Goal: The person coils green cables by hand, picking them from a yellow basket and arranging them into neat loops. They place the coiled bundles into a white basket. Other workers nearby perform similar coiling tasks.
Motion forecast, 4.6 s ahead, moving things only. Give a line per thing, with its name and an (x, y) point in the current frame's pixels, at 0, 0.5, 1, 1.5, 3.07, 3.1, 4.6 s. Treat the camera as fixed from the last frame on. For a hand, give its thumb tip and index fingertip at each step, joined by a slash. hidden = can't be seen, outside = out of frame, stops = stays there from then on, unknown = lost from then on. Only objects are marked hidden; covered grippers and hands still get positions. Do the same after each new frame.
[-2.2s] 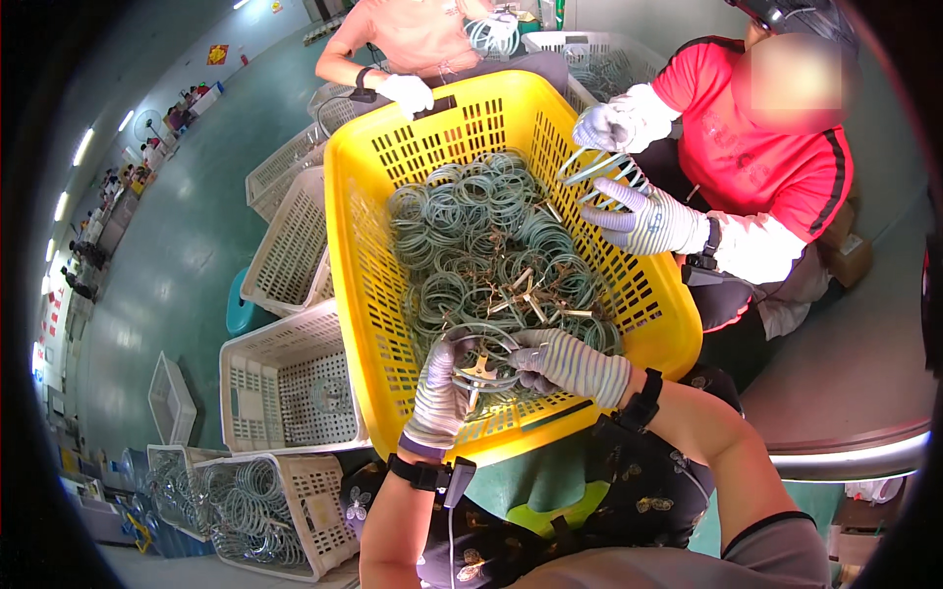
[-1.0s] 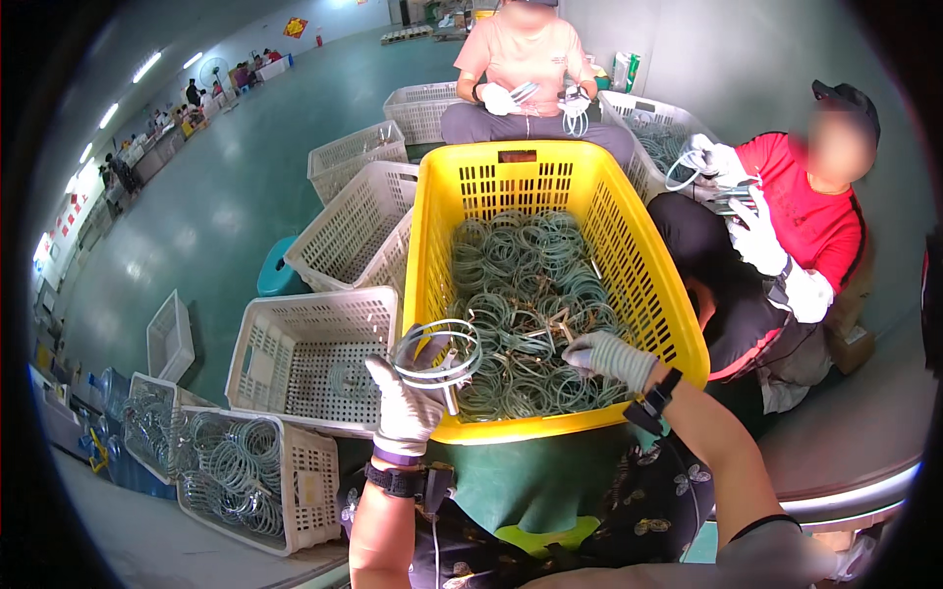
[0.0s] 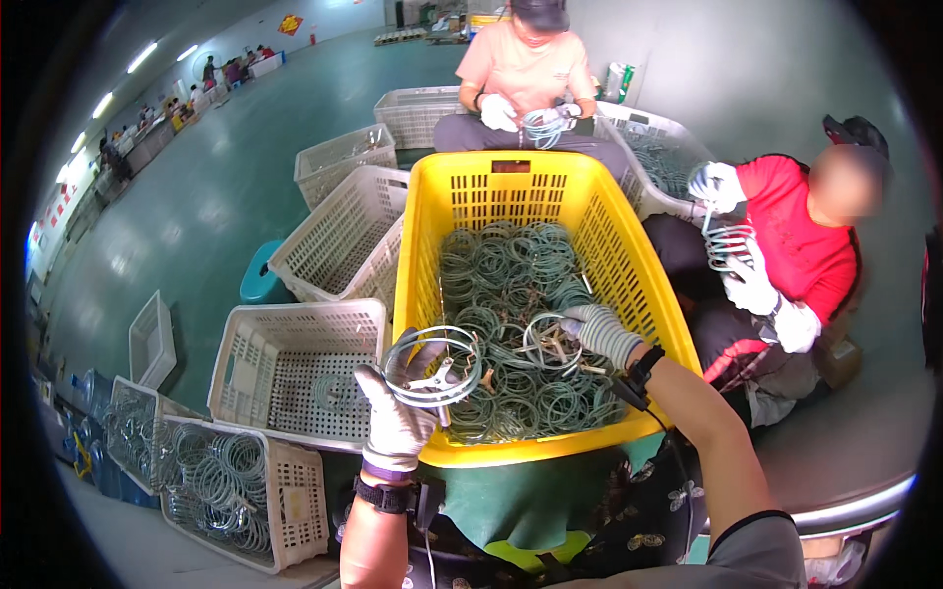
metal three-prong rack with green rings: (432, 367) (512, 408) (499, 414) (470, 413) (530, 414) stops
green ring: (553, 342) (546, 403) (576, 339) hidden (550, 380) (548, 381) (537, 401)
green ring: hidden hidden hidden hidden (587, 404) (586, 405) (573, 426)
left hand: (348, 373)/(418, 336) (431, 387)/(508, 382) (417, 380)/(508, 378) (381, 382)/(477, 370) (472, 394)/(529, 381) (473, 391)/(526, 381) (526, 404)/(527, 371)
right hand: (560, 317)/(557, 317) (565, 414)/(557, 406) (590, 379)/(581, 373) (630, 348)/(626, 341) (575, 359)/(561, 356) (574, 360)/(560, 357) (558, 384)/(552, 380)

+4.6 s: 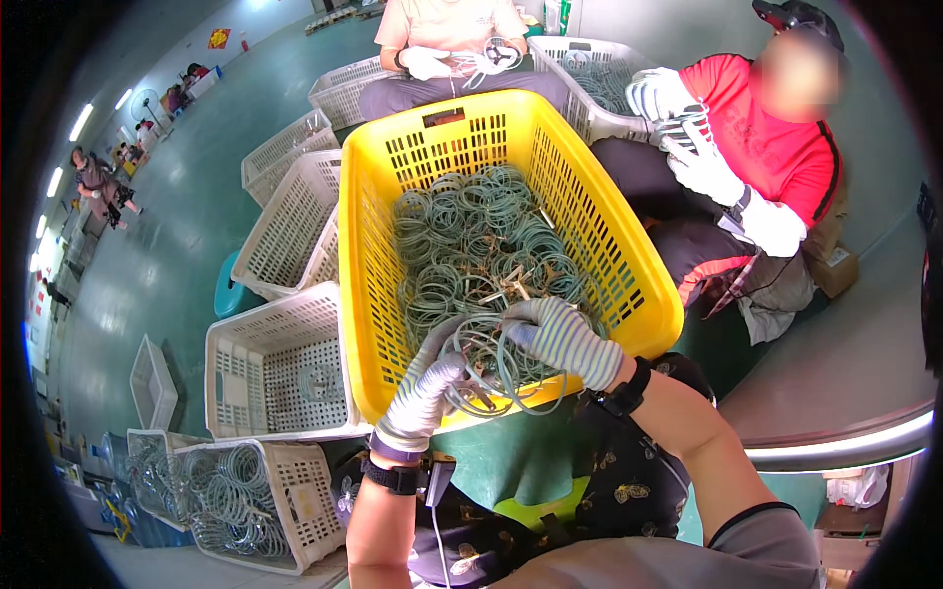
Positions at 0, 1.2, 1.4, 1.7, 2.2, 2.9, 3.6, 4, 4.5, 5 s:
metal three-prong rack with green rings: (477, 368) (470, 339) (453, 334) (470, 342) (455, 330) (461, 335) (461, 326) (459, 330) (484, 344) (487, 340)
green ring: (488, 350) (470, 315) (452, 313) (470, 319) (453, 307) (461, 313) (461, 305) (458, 306) hidden hidden
green ring: (532, 371) (533, 359) (529, 328) (619, 292) (515, 363) (534, 388) (518, 378) (517, 372) (505, 364) (505, 365)
left hand: (453, 357)/(467, 321) (413, 321)/(454, 309) (396, 319)/(446, 308) (401, 321)/(454, 313) (383, 318)/(453, 308) (387, 322)/(460, 313) (386, 320)/(461, 305) (385, 324)/(461, 305) (453, 332)/(465, 310) (452, 329)/(464, 308)
right hand: (505, 328)/(501, 325) (523, 312)/(505, 309) (541, 294)/(522, 303) (571, 277)/(541, 284) (519, 360)/(501, 329) (509, 355)/(503, 341) (513, 339)/(506, 326) (510, 338)/(509, 325) (506, 350)/(495, 317) (500, 358)/(493, 317)

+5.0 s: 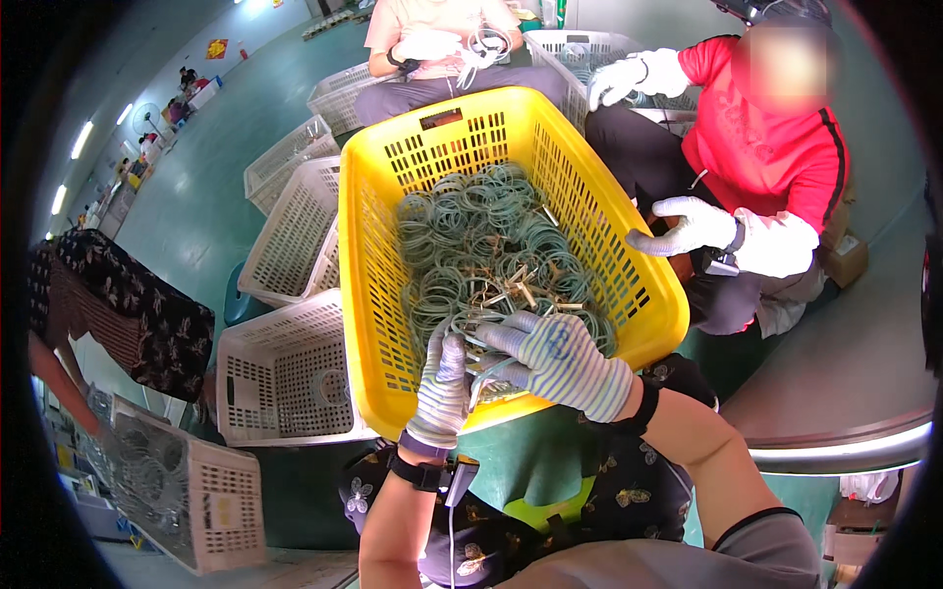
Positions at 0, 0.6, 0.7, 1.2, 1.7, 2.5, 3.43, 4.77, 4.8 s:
metal three-prong rack with green rings: (483, 350) (479, 356) (472, 353) (470, 345) (483, 360) (490, 362) (481, 355) (471, 342) (465, 340)
green ring: (501, 377) (535, 295) (525, 295) (531, 297) (569, 274) (502, 324) (507, 345) (473, 317) (467, 314)
left hand: (448, 340)/(462, 316) (393, 344)/(470, 329) (393, 343)/(469, 324) (379, 340)/(461, 314) (419, 356)/(459, 324) (449, 371)/(461, 323) (492, 408)/(448, 323) (409, 351)/(439, 318) (402, 348)/(441, 317)
right hand: (495, 370)/(487, 329) (538, 290)/(525, 298) (537, 286)/(520, 292) (532, 284)/(528, 280) (566, 263)/(550, 252) (536, 300)/(522, 288) (538, 355)/(518, 351) (547, 298)/(537, 312) (549, 295)/(538, 310)

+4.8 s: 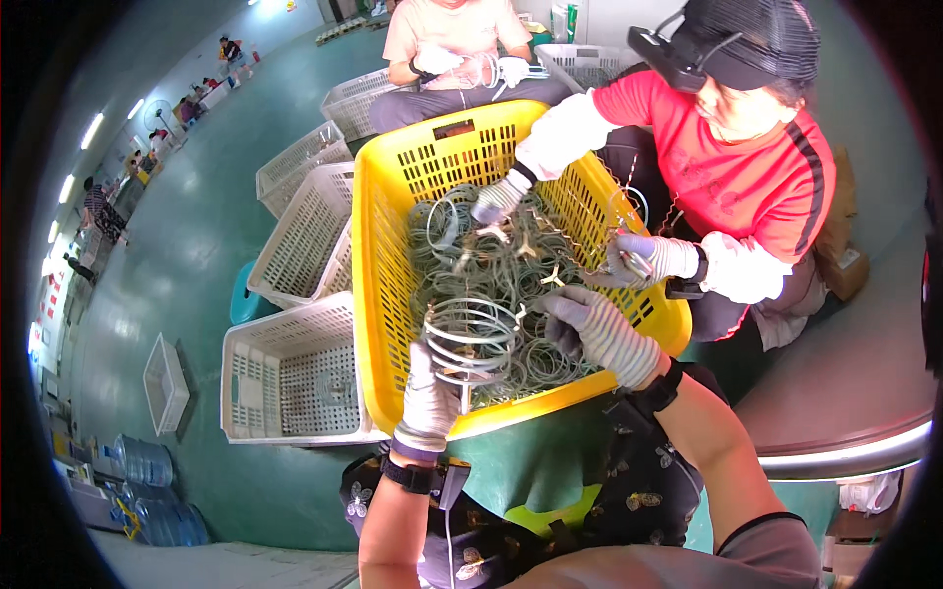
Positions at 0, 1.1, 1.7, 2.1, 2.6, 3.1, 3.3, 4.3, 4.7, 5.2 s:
metal three-prong rack with green rings: (471, 342) (474, 343) (475, 346) (475, 342) (470, 346) (371, 331) (361, 345) (477, 363) (496, 362) (507, 356)
green ring: (474, 318) (474, 318) (475, 323) (475, 317) (470, 321) (361, 310) (353, 325) hidden hidden hidden
green ring: hidden hidden hidden hidden hidden hidden hidden (534, 299) (548, 290) (515, 332)
left hand: (414, 346)/(450, 321) (415, 337)/(471, 330) (422, 336)/(475, 333) (423, 334)/(473, 332) (412, 338)/(465, 331) (315, 349)/(363, 317) (304, 364)/(355, 330) (403, 354)/(478, 340) (443, 362)/(481, 332) (481, 395)/(477, 321)
right hand: (551, 302)/(540, 316) (511, 351)/(506, 337) (510, 356)/(508, 343) (513, 351)/(511, 335) (520, 343)/(518, 329) (505, 302)/(504, 302) (486, 317)/(488, 313) (536, 306)/(533, 283) (567, 273)/(554, 271) (543, 310)/(534, 306)

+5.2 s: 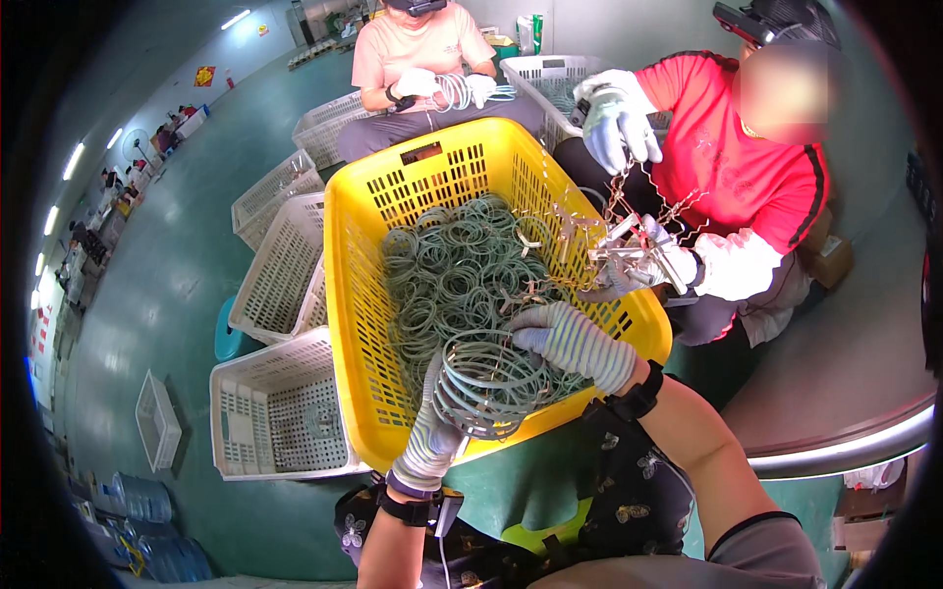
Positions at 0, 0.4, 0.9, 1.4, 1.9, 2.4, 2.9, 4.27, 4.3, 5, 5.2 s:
metal three-prong rack with green rings: (483, 387) (486, 385) (475, 377) (472, 383) (467, 366) (463, 360) (478, 362) (475, 354) (475, 353) (483, 354) (484, 355)
green ring: (491, 361) (497, 361) (499, 347) (501, 356) (477, 334) (464, 324) (483, 328) (479, 320) (479, 319) (490, 319) (492, 320)
left hand: (459, 429)/(452, 353) (495, 438)/(426, 357) (478, 410)/(423, 349) (480, 415)/(424, 349) (483, 412)/(425, 349) (473, 404)/(460, 362) (482, 407)/(470, 360) (477, 401)/(464, 345) (477, 399)/(466, 344) (483, 395)/(463, 337) (486, 393)/(468, 339)
right hand: (518, 337)/(509, 333) (521, 337)/(510, 334) (533, 340)/(514, 337) (542, 360)/(521, 348) (535, 330)/(524, 323) (502, 377)/(490, 363) (519, 380)/(510, 371) (508, 363)/(505, 352) (508, 361)/(505, 349) (522, 362)/(520, 348) (521, 376)/(521, 362)

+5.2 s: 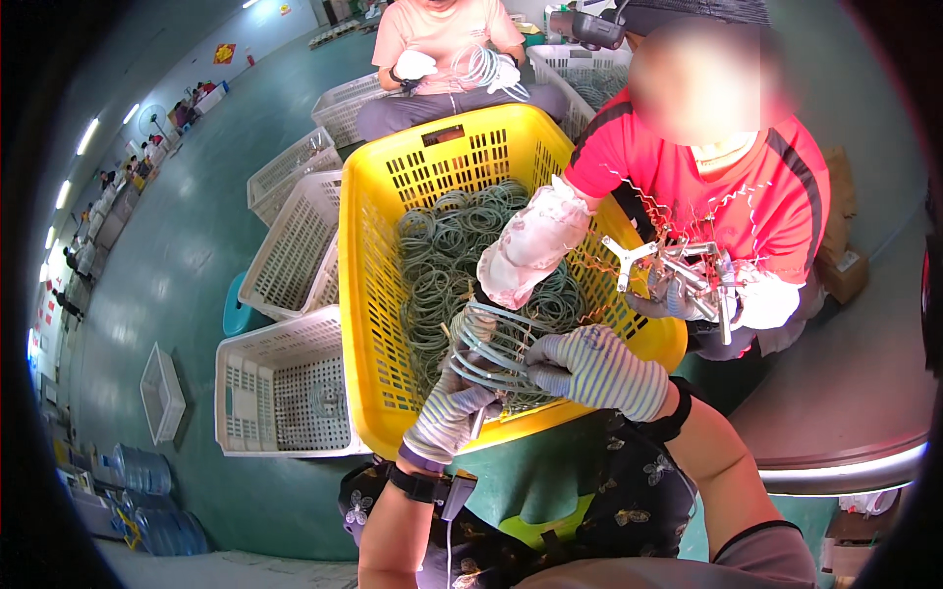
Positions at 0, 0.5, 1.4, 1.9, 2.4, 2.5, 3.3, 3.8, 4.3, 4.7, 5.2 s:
metal three-prong rack with green rings: (497, 350) (494, 347) (493, 349) (491, 352) (490, 350) (486, 349) (488, 349) (486, 348) (487, 341) (459, 338) (278, 377)
green ring: (507, 315) (501, 312) (496, 314) (494, 319) (492, 315) (487, 314) (489, 314) (486, 314) (486, 308) hidden hidden
left hand: (496, 388)/(481, 332) (493, 390)/(483, 334) (489, 393)/(486, 343) (489, 395)/(486, 349) (490, 393)/(486, 349) (486, 392)/(482, 348) (486, 392)/(484, 346) (485, 391)/(478, 342) (483, 383)/(487, 359) (438, 368)/(447, 351) (300, 385)/(300, 381)
right hand: (533, 374)/(533, 360) (540, 357)/(540, 339) (526, 357)/(528, 342) (522, 362)/(525, 345) (525, 348)/(532, 337) (524, 353)/(530, 342) (516, 360)/(519, 347) (514, 384)/(510, 366) (512, 367)/(517, 354) (541, 325)/(535, 309) (520, 359)/(509, 348)

